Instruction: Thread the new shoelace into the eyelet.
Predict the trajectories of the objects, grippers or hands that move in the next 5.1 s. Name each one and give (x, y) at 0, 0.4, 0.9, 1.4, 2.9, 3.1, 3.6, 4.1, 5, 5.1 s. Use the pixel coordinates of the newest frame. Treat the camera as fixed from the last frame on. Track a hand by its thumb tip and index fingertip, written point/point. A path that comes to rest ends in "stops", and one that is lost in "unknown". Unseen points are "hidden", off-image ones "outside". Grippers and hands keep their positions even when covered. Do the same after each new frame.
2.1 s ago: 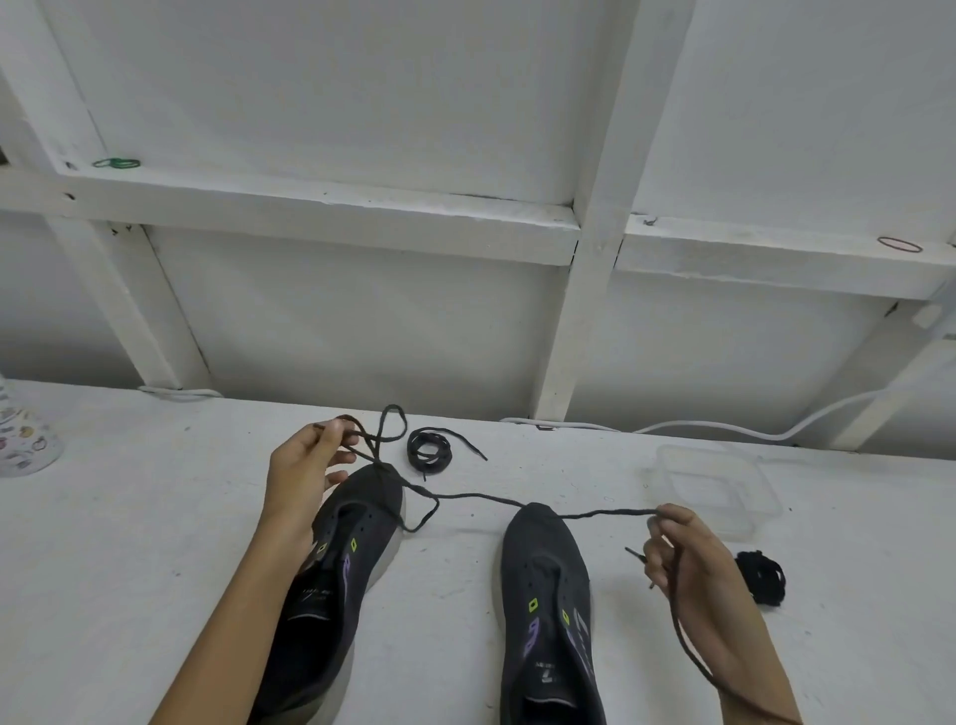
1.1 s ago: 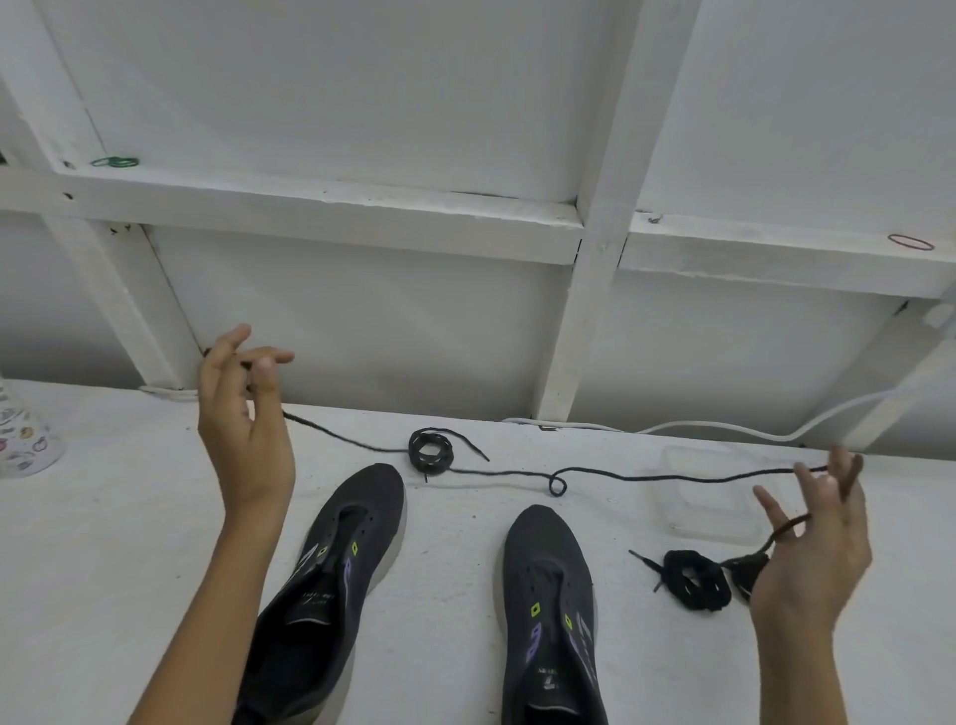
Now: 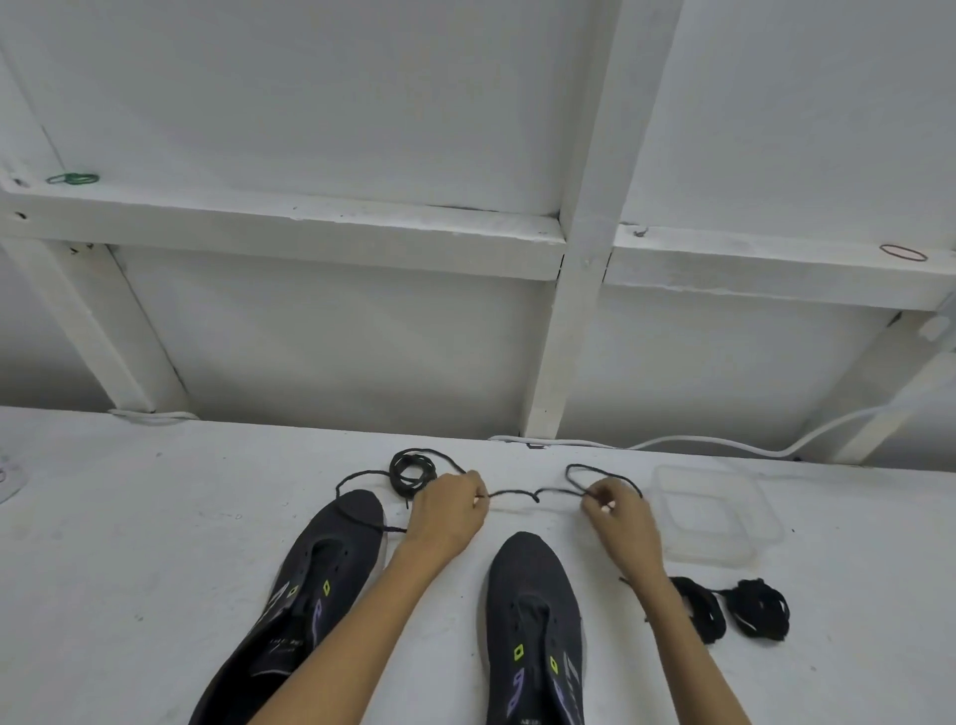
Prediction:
loose black shoelace: (526, 493) (536, 370) (537, 436) (525, 462) (537, 494) (549, 492) (564, 506) stops
black sneaker: (533, 635) (533, 635) (533, 635) (533, 635) (533, 635) (533, 635) (533, 635) outside stops
left hand: (478, 489)/(479, 490) (479, 366)/(470, 361) (480, 471)/(503, 477) (584, 690)/(580, 641) (415, 547)/(429, 506) (446, 599)/(462, 572) (458, 616)/(467, 600) (483, 605)/(487, 610) (506, 598)/(487, 599) (504, 600)/(488, 605)
right hand: (586, 500)/(585, 500) (578, 409)/(573, 408) (669, 422)/(650, 416) (609, 513)/(567, 495) (616, 605)/(596, 578) (573, 641)/(570, 633) (571, 623)/(570, 635) (531, 609)/(535, 607) (508, 614)/(509, 604) (510, 614)/(512, 603)

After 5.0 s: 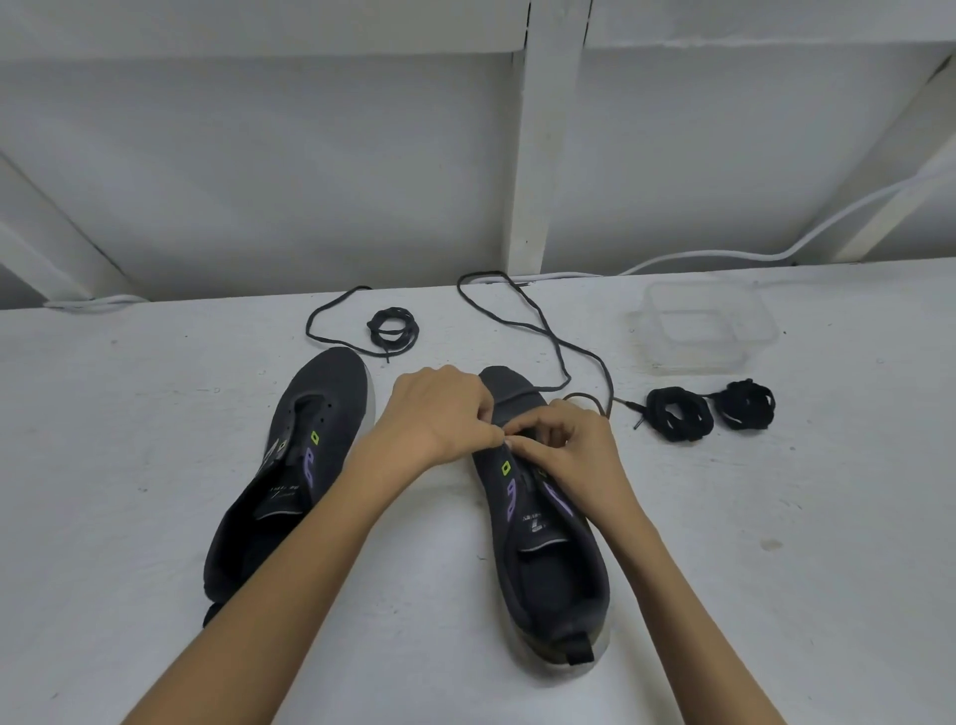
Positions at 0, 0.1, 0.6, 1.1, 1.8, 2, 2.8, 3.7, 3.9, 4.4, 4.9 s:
loose black shoelace: (542, 329) (544, 329) (546, 331) (540, 329) (544, 331) (543, 331) (546, 333) (543, 332) (543, 331) (514, 334) (524, 322)
black sneaker: (541, 517) (541, 516) (535, 519) (528, 522) (533, 522) (533, 522) (537, 525) (534, 530) (536, 527) (525, 508) (516, 509)
left hand: (498, 424)/(480, 428) (497, 427)/(481, 433) (498, 430)/(491, 420) (506, 444)/(518, 411) (533, 434)/(532, 427) (533, 440)/(532, 431) (512, 406)/(515, 413) (538, 425)/(518, 372) (545, 428)/(538, 389) (546, 412)/(533, 409) (534, 425)/(530, 401)
right hand: (502, 438)/(502, 430) (503, 438)/(504, 428) (495, 438)/(505, 439) (529, 411)/(536, 418) (547, 441)/(544, 439) (544, 439)/(544, 437) (530, 453)/(540, 433) (516, 415)/(512, 409) (522, 422)/(516, 411) (513, 358)/(513, 357) (520, 370)/(516, 367)

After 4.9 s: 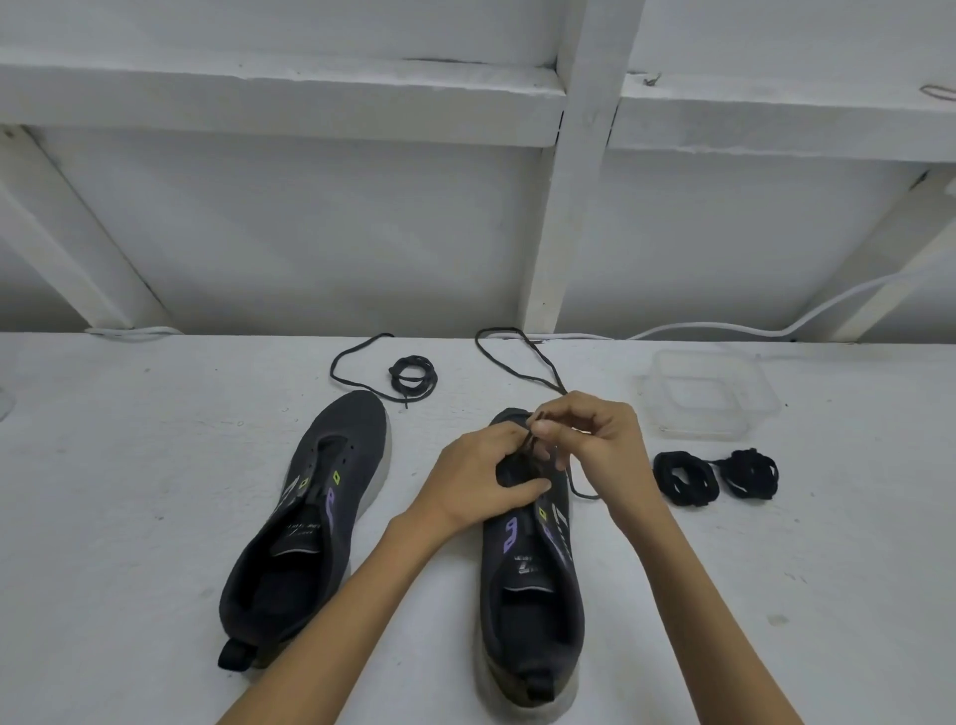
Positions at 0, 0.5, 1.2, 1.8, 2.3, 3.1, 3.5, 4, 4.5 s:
loose black shoelace: (544, 381) (555, 360) (507, 387) (526, 352) (532, 378) (544, 394) (549, 390) (547, 387) (553, 355)
left hand: (547, 480)/(544, 456) (544, 481)/(537, 461) (550, 464)/(540, 463) (545, 468)/(543, 468) (550, 475)/(544, 466) (542, 456)/(539, 454) (552, 436)/(547, 438) (553, 485)/(535, 418) (556, 485)/(540, 433)
right hand: (537, 425)/(534, 423) (586, 229)/(596, 229) (516, 425)/(525, 442) (541, 282)/(536, 289) (578, 478)/(571, 461) (596, 419)/(592, 411) (525, 406)/(524, 429) (546, 345)/(543, 353) (563, 272)/(555, 283)

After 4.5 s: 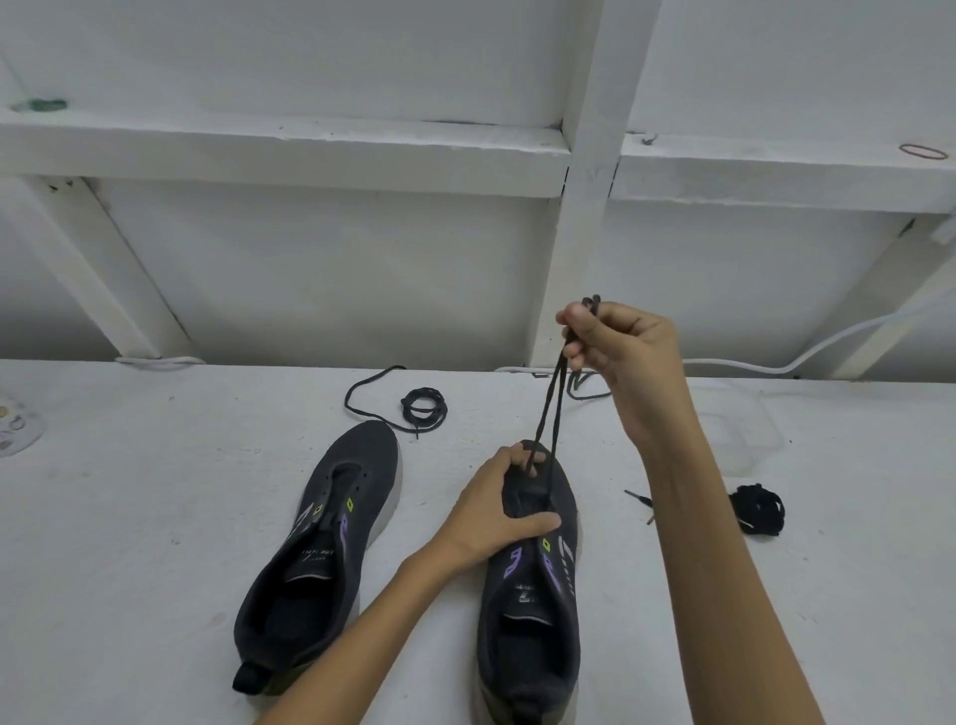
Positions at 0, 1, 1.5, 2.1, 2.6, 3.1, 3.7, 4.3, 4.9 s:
loose black shoelace: (559, 389) (559, 488) (576, 516) (572, 520) (514, 501) (512, 503) (508, 500) (513, 497) (516, 500)
left hand: (563, 516)/(547, 464) (362, 457)/(364, 424) (579, 474)/(573, 474) (451, 427)/(480, 422) (499, 521)/(511, 530) (496, 521)/(504, 522) (499, 514)/(499, 517) (504, 504)/(504, 505) (523, 507)/(508, 505)
right hand: (568, 312)/(560, 321) (639, 556)/(666, 565) (573, 383)/(588, 389) (606, 411)/(585, 394) (557, 550)/(546, 552) (564, 537)/(558, 543) (561, 527)/(567, 541) (521, 516)/(523, 517) (510, 520)/(511, 511)

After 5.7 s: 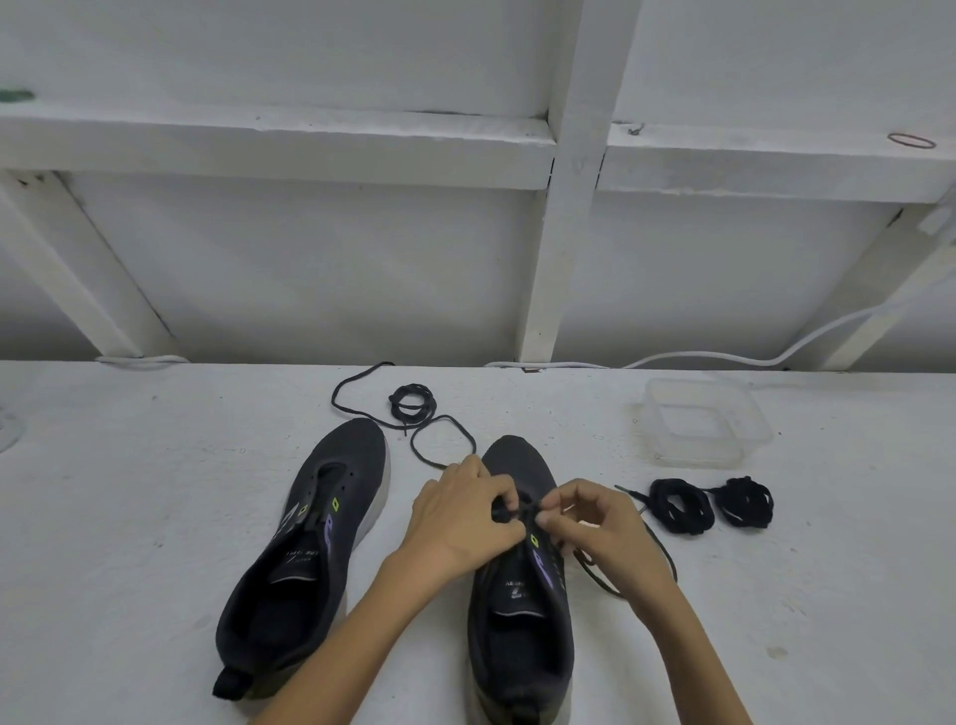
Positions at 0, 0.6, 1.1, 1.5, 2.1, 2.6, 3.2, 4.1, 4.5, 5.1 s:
loose black shoelace: (520, 499) (518, 503) (508, 482) (512, 492) (529, 485) (530, 485) (534, 462) (539, 473) (526, 474) (539, 407)
left hand: (524, 518)/(518, 506) (535, 519)/(531, 514) (528, 502)/(526, 499) (501, 488)/(502, 462) (548, 524)/(547, 489) (530, 482)/(543, 499) (544, 507)/(550, 499) (539, 498)/(552, 498) (537, 495)/(546, 502) (542, 503)/(545, 507)
right hand: (539, 518)/(542, 516) (521, 530)/(537, 518) (512, 511)/(515, 506) (516, 511)/(514, 505) (528, 456)/(528, 454) (519, 465)/(535, 497) (530, 407)/(533, 410) (540, 421)/(538, 433) (509, 468)/(519, 489) (547, 308)/(543, 313)

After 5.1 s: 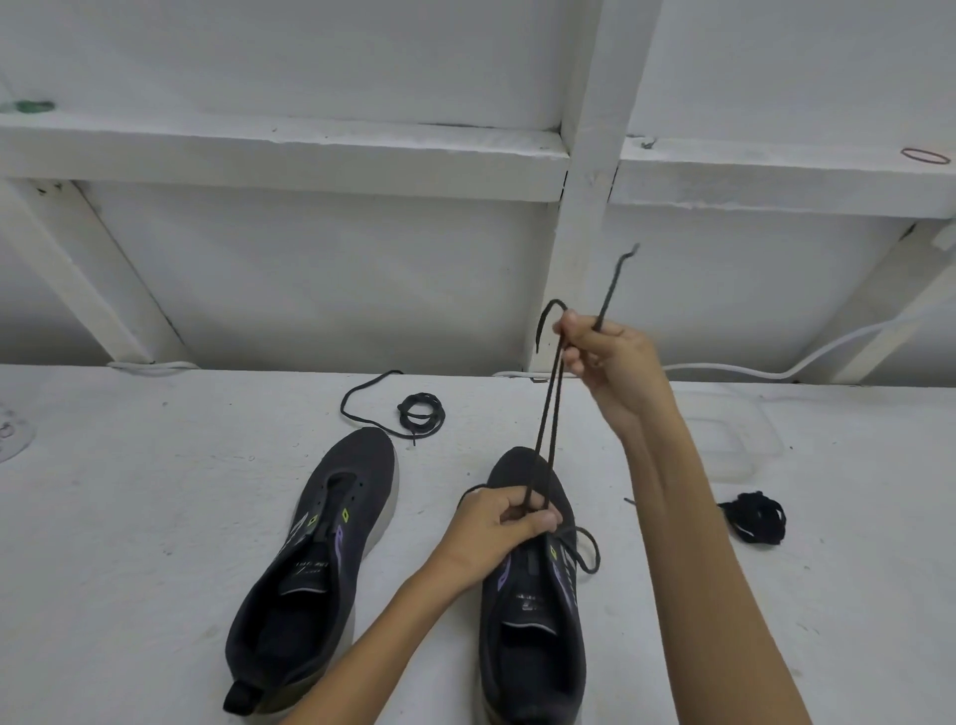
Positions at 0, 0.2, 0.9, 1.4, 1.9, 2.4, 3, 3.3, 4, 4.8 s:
loose black shoelace: (550, 419) (533, 453) (566, 412) (551, 431) (540, 462) (576, 445) (555, 510) (560, 518) (586, 469) (536, 511)
left hand: (553, 516)/(556, 521) (545, 497)/(552, 513) (560, 531)/(560, 514) (557, 481)/(564, 481) (579, 545)/(560, 495) (555, 497)/(558, 470) (450, 473)/(435, 434) (567, 423)/(555, 398) (573, 377)/(566, 386) (488, 521)/(500, 514)
right hand: (560, 320)/(556, 326) (538, 401)/(553, 435) (586, 354)/(596, 333) (531, 452)/(545, 478) (541, 412)/(544, 425) (582, 458)/(592, 410) (659, 507)/(652, 503) (589, 409)/(575, 392) (571, 360)/(569, 362) (571, 562)/(569, 567)

